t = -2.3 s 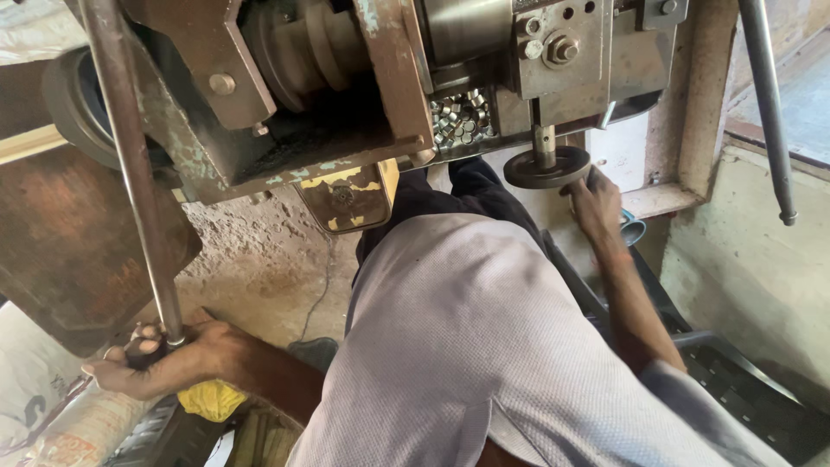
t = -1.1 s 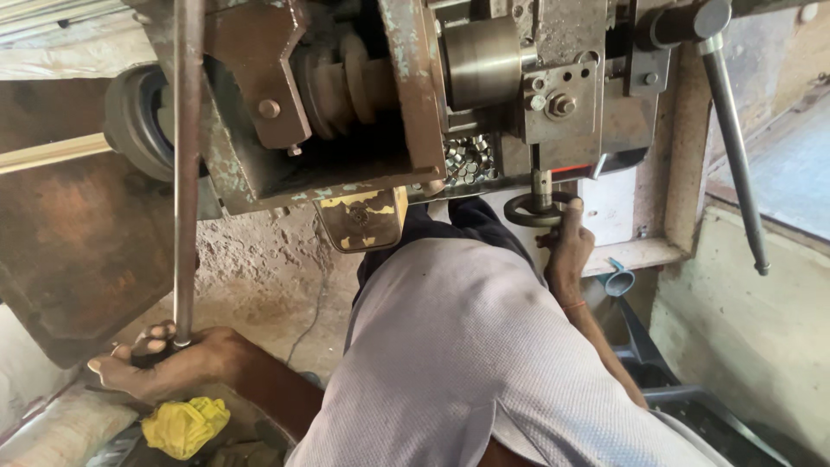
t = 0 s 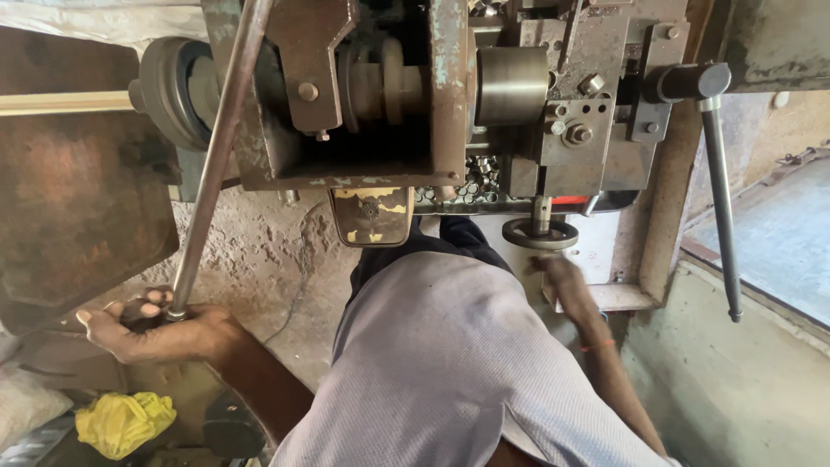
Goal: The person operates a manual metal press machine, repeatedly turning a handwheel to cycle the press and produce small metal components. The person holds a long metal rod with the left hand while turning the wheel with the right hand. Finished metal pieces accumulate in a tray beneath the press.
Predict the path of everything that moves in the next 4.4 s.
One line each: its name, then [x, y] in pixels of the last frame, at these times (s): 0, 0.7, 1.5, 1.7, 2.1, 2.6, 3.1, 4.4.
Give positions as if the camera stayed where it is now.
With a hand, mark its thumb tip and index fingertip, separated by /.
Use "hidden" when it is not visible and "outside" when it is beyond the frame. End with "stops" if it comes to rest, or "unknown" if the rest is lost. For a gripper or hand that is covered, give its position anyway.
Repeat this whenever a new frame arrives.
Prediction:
long metal lever rod: [219, 145] [217, 152] [221, 164] [221, 161] [223, 141] [189, 143] [206, 141] [204, 152]
black handwheel: [539, 232] [543, 228] [543, 229] [542, 230] [539, 229] [539, 212] [548, 221] [537, 239]
left hand: [79, 321]/[113, 315] [77, 322]/[111, 311] [88, 324]/[113, 311] [84, 323]/[114, 312] [84, 320]/[112, 310] [64, 340]/[112, 328] [73, 321]/[115, 311] [90, 306]/[34, 314]
right hand: [534, 248]/[520, 252] [538, 237]/[536, 232] [610, 226]/[566, 230] [553, 223]/[537, 244] [550, 236]/[534, 240] [518, 218]/[520, 218] [515, 232]/[513, 236] [541, 243]/[524, 250]

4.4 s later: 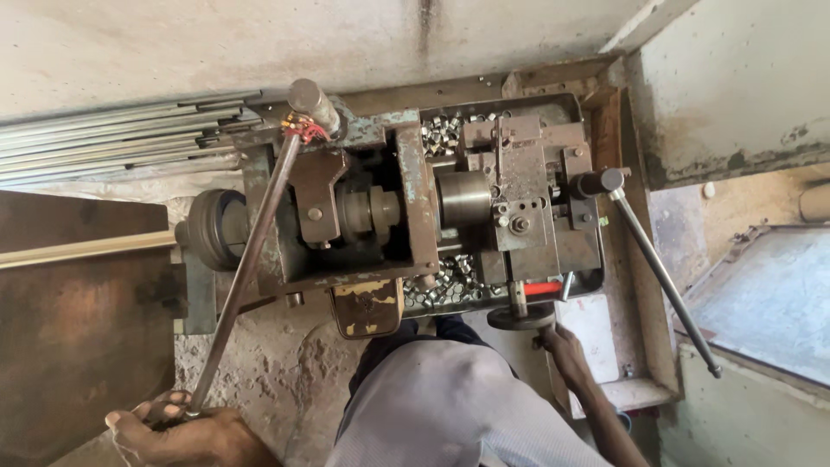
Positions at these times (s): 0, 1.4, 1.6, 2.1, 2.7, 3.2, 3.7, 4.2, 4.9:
long metal lever rod: [243, 272] [245, 270] [243, 269] [244, 268] [238, 273] [233, 268] [230, 268] [225, 267] [223, 264]
left hand: [148, 404]/[111, 410] [112, 420]/[152, 406] [117, 420]/[148, 406] [113, 416]/[155, 402] [111, 425]/[151, 418] [98, 426]/[142, 422] [100, 425]/[142, 418] [98, 432]/[134, 426] [110, 450]/[129, 439]
right hand: [525, 319]/[513, 329] [571, 298]/[538, 317] [579, 294]/[548, 318] [520, 310]/[522, 316] [501, 313]/[499, 311] [498, 324]/[496, 327] [561, 299]/[528, 319] [486, 316]/[487, 318] [506, 321]/[492, 308]

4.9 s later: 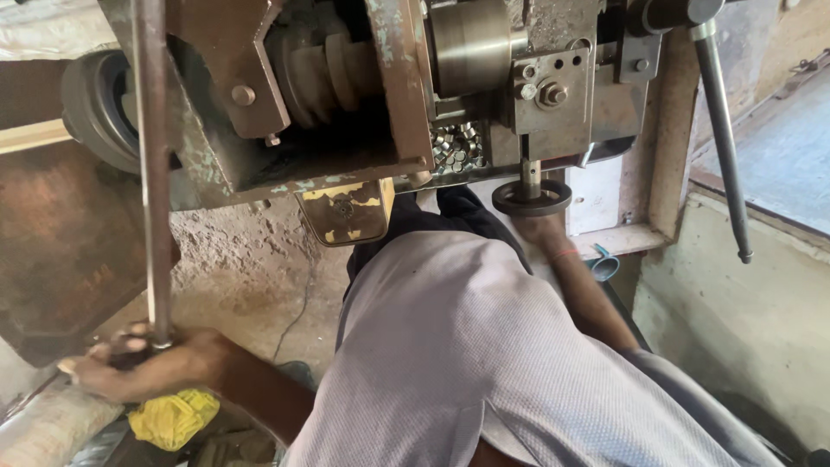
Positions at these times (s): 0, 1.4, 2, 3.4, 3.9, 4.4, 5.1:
long metal lever rod: [156, 156] [135, 169] [157, 168] [139, 157] stops
left hand: [80, 376]/[101, 360] [62, 371]/[93, 360] [107, 371]/[97, 356] [66, 369]/[93, 357] [60, 368]/[98, 359] stops
right hand: [515, 211]/[500, 195] [492, 203]/[498, 205] [519, 204]/[515, 200] [573, 199]/[539, 220] [535, 212]/[528, 217] [502, 216]/[504, 208] [570, 195]/[539, 204]

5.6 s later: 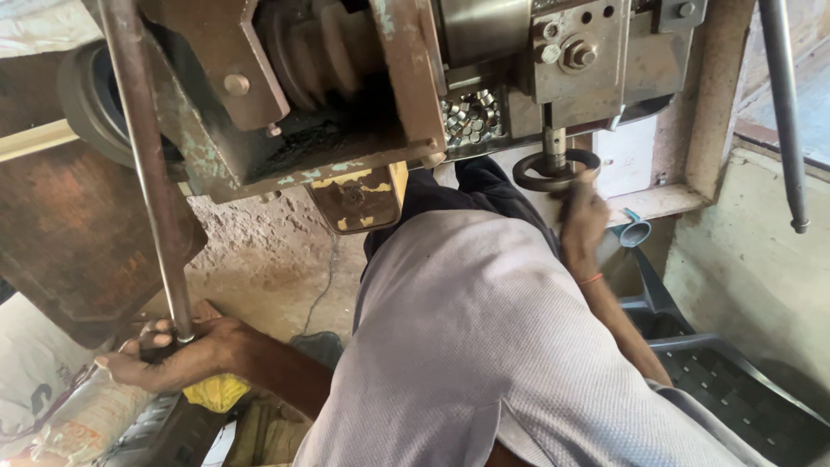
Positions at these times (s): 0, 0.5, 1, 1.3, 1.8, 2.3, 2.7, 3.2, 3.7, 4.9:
right hand: [579, 172]/[553, 189] [545, 196]/[538, 200] [528, 191]/[534, 172] [542, 185]/[544, 173] [619, 164]/[572, 168] [518, 176]/[519, 175] [531, 199]/[533, 211] [536, 188]/[530, 178] [572, 166]/[548, 191] [525, 198]/[528, 199]

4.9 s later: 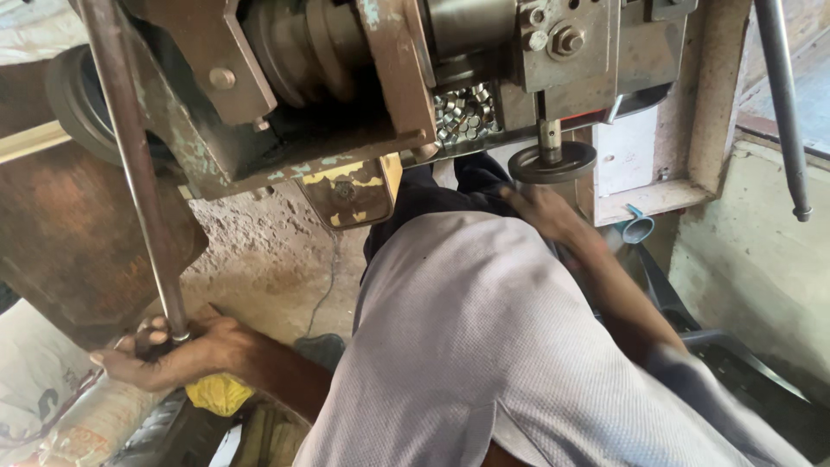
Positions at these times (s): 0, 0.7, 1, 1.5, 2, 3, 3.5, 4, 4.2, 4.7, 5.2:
right hand: [524, 194]/[527, 195] [547, 176]/[546, 162] [580, 164]/[548, 181] [624, 158]/[578, 188] [572, 172]/[562, 182] [518, 183]/[516, 185] [616, 151]/[567, 173] [517, 166]/[517, 170] [566, 175]/[556, 189] [524, 175]/[524, 170] [524, 175]/[521, 187]

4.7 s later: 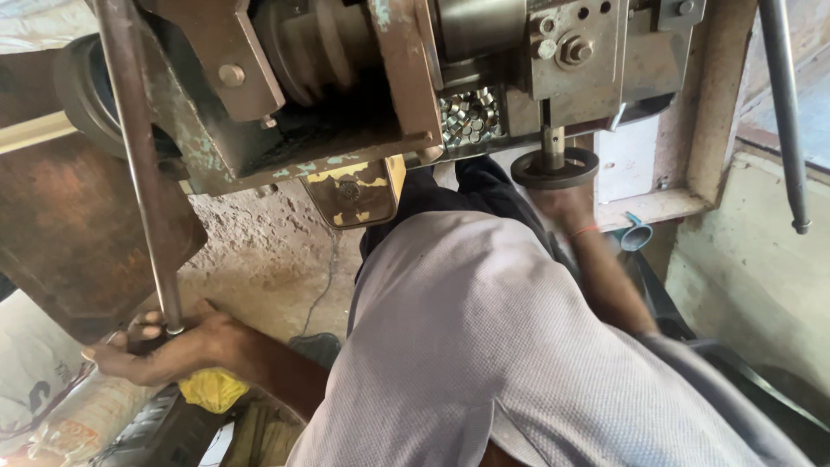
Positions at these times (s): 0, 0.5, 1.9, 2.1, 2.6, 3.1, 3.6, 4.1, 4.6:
right hand: [527, 180]/[528, 175] [528, 180]/[524, 191] [535, 175]/[534, 172] [542, 172]/[540, 167] [525, 189]/[527, 181] [618, 160]/[571, 171] [513, 177]/[517, 177] [532, 177]/[528, 169] [564, 178]/[557, 162]

